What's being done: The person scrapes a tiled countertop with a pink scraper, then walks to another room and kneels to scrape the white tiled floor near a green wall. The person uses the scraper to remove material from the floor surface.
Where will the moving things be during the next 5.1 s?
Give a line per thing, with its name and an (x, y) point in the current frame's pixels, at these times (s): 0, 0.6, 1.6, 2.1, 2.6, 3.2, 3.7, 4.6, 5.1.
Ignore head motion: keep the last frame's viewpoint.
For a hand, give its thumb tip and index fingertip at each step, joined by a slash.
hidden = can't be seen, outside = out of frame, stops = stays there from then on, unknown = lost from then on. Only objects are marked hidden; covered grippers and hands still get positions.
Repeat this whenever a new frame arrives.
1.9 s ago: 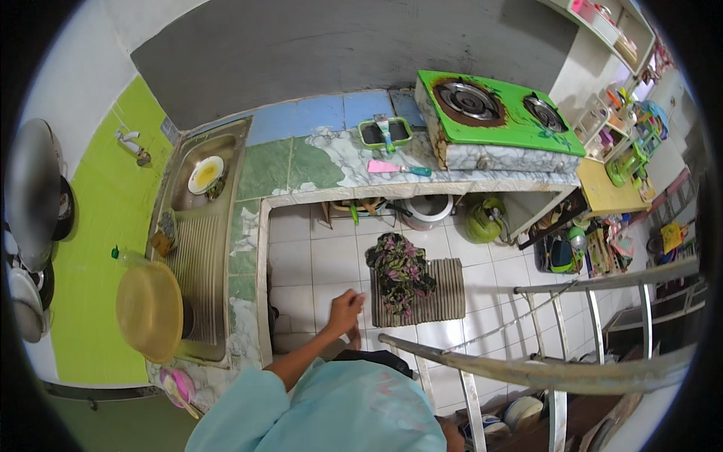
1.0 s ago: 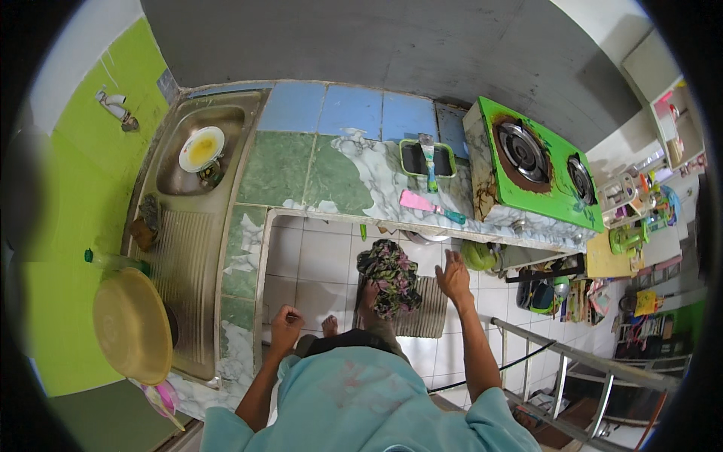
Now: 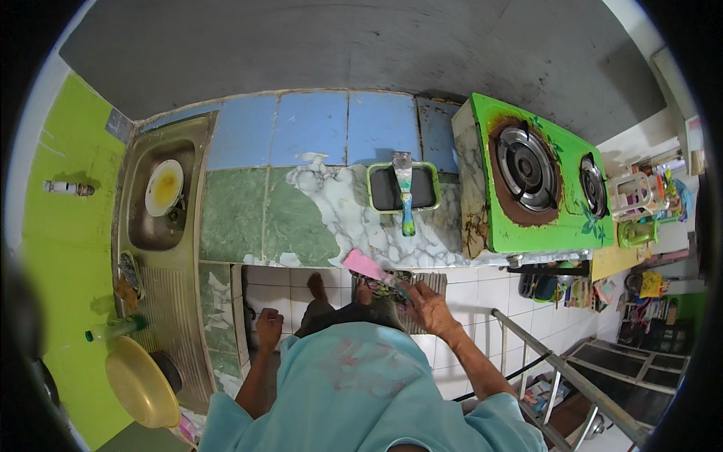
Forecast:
pink scraper with teal handle: (376, 272) (335, 154) (370, 146) (378, 134) (357, 152) (325, 140) (314, 144) (329, 170) (342, 149)
left hand: (279, 316)/(275, 312) (268, 327)/(266, 323) (270, 312)/(269, 310) (272, 310)/(270, 307) (266, 312)/(265, 309) (268, 308)/(267, 304) (265, 305)/(264, 303) (271, 294)/(269, 290) (295, 190)/(293, 180)
right hand: (410, 305)/(403, 281) (349, 185)/(351, 166) (376, 169)/(383, 158) (386, 160)/(393, 151) (365, 180)/(372, 168) (337, 170)/(338, 150) (327, 172)/(331, 155) (347, 208)/(348, 188) (362, 184)/(363, 165)

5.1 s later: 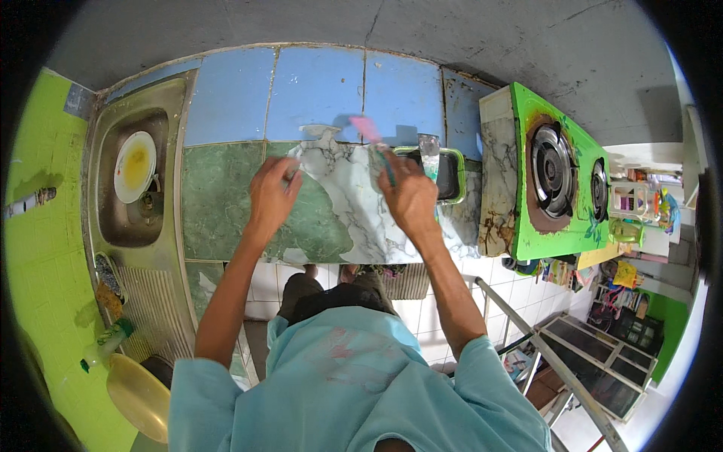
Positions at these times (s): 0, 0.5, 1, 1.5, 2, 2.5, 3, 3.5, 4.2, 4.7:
pink scraper with teal handle: (372, 137) (405, 171) (366, 165) (350, 79) (299, 90) (275, 117) (261, 88) (240, 95) (194, 118) (186, 114)
left hand: (298, 174)/(296, 162) (325, 127)/(326, 123) (265, 165)/(259, 164) (243, 229)/(237, 225) (236, 265)/(233, 264) (234, 267)/(230, 262) (240, 268)/(236, 262) unknown
right hand: (385, 173)/(387, 150) (412, 212)/(420, 188) (377, 204)/(381, 182) (351, 112)/(357, 92) (304, 119)/(307, 98) (281, 141)/(289, 128) (270, 115)/(274, 99) (249, 121)/(256, 104) (204, 141)/(208, 128) (192, 138)/(196, 126)

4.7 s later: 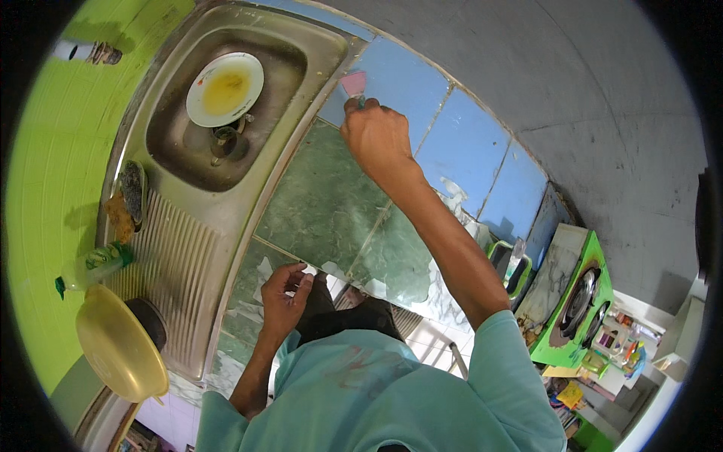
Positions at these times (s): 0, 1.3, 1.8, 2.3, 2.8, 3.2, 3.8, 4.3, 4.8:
pink scraper with teal handle: (356, 88) (402, 208) (359, 196) (320, 164) (398, 222) (398, 231) (408, 315) (369, 345) (369, 324)
pink paint bowl with brush: hidden hidden hidden hidden hidden hidden (143, 378) (142, 362) (154, 373)
left hand: (308, 277)/(304, 266) (311, 282)/(307, 272) (312, 286)/(308, 275) (307, 287)/(302, 277) (326, 281)/(322, 286) (327, 313)/(318, 308) (173, 406)/(174, 401) (155, 369)/(155, 362) (160, 376)/(158, 367)
right hand: (349, 119)/(357, 108) (395, 255)/(408, 224) (363, 243)/(368, 216) (323, 212)/(326, 187) (398, 270)/(405, 246) (402, 274)/(410, 256) (399, 311)/(402, 307) (359, 349)/(366, 343) (358, 357)/(363, 352)

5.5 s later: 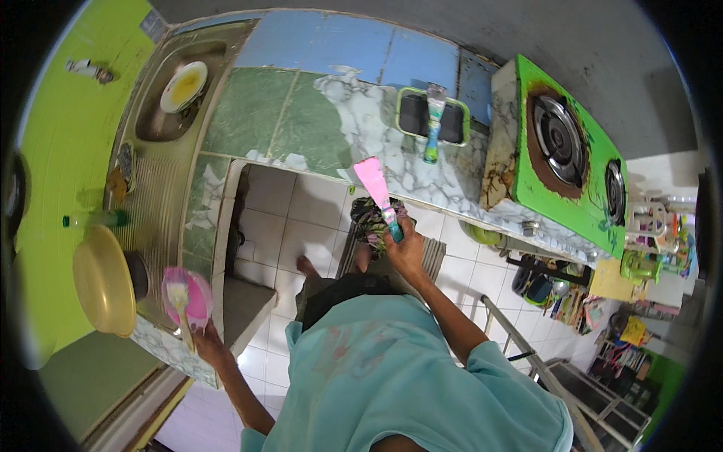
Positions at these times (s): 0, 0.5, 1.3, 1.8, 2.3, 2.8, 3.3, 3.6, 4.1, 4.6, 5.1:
pink scraper with teal handle: (380, 195) (401, 218) (402, 163) (375, 144) (388, 115) (402, 93) (408, 105) (400, 100) (404, 99) (401, 101) (405, 106)
metal scraper with blue-green handle: (434, 122) (434, 122) (434, 122) (432, 123) (453, 114) (451, 103) (450, 99) (464, 88) (470, 85) (457, 110) (479, 68)
pink paint bowl with brush: (186, 299) (277, 148) (317, 114) stops
left hand: (207, 328)/(196, 323) (257, 180)/(261, 175) (407, 195)/(411, 194) (372, 171)/(376, 175) (380, 134)/(388, 145) (393, 110)/(399, 120) (395, 120)/(401, 132) (388, 115)/(395, 128) (388, 121)/(380, 117) (385, 127)/(379, 111) (388, 131)/(381, 113)
right hand: (388, 231)/(396, 224) (413, 253)/(420, 244) (399, 210)/(404, 203) (420, 160)/(437, 164) (445, 158)/(444, 142) (455, 147)/(463, 128) (455, 139)/(462, 120) (468, 133)/(476, 114) (474, 128)/(483, 112) (465, 164)/(474, 140) (483, 110)/(493, 96)

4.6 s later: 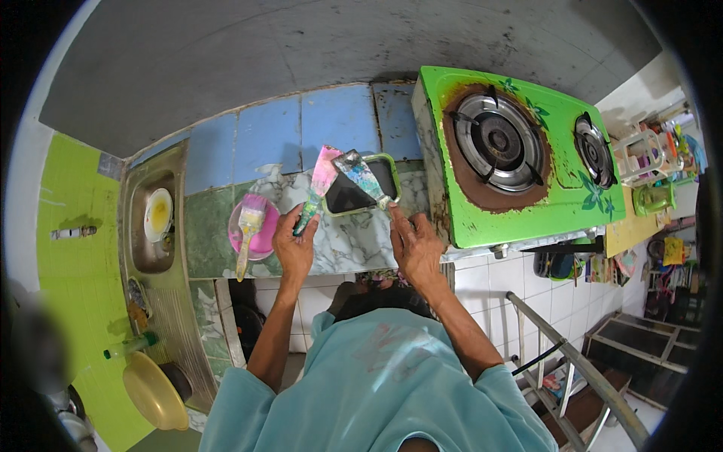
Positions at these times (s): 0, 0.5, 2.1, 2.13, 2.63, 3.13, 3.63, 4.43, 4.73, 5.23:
pink scraper with teal handle: (319, 186) (323, 191) (366, 224) (366, 224) (345, 218) (327, 206) (325, 164) (316, 185) (308, 195) (327, 210)
metal scraper with blue-green handle: (365, 180) (366, 125) (377, 181) (377, 181) (381, 184) (355, 172) (368, 126) (345, 159) (370, 157) (371, 194)
left hand: (313, 219)/(302, 206) (316, 223)/(304, 209) (357, 267)/(350, 253) (358, 267)/(351, 254) (344, 257)/(337, 247) (323, 238)/(324, 233) (319, 205)/(321, 197) (312, 221)/(306, 210) (305, 233)/(298, 222) (319, 255)/(314, 241)
right hand: (396, 227)/(393, 204) (388, 171)/(393, 149) (347, 252)/(348, 245) (349, 254)/(352, 246) (388, 213)/(403, 205) (376, 213)/(385, 196) (384, 158)/(389, 147) (369, 196)/(379, 188) (378, 194)/(388, 186) (369, 227)/(383, 214)

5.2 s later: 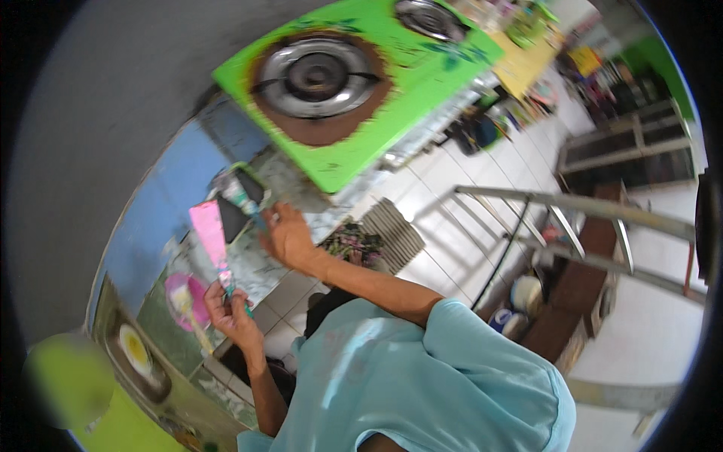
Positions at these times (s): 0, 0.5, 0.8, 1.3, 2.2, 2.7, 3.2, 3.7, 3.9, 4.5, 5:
pink scraper with teal handle: (217, 249) (405, 165) (503, 153) (535, 152) (568, 151) (591, 142) (602, 126) (603, 108) (603, 107) (614, 119) (623, 133)
left hand: (237, 288)/(226, 280) (395, 227)/(380, 207) (395, 214)/(396, 220) (371, 195)/(368, 199) (482, 126)/(479, 128) (528, 116)/(525, 117) (560, 104)/(558, 105) (559, 96)/(558, 96) (561, 91)/(559, 92) (586, 90)/(585, 90) (598, 105)/(596, 104)
right hand: (266, 234)/(270, 214) (395, 201)/(383, 200) (495, 159)/(485, 160) (530, 151)/(524, 151) (564, 149)/(560, 149) (588, 140)/(585, 141) (599, 125)/(598, 126) (601, 107)/(600, 108) (602, 105)/(600, 106) (612, 116)/(610, 116) (622, 130)/(620, 129)

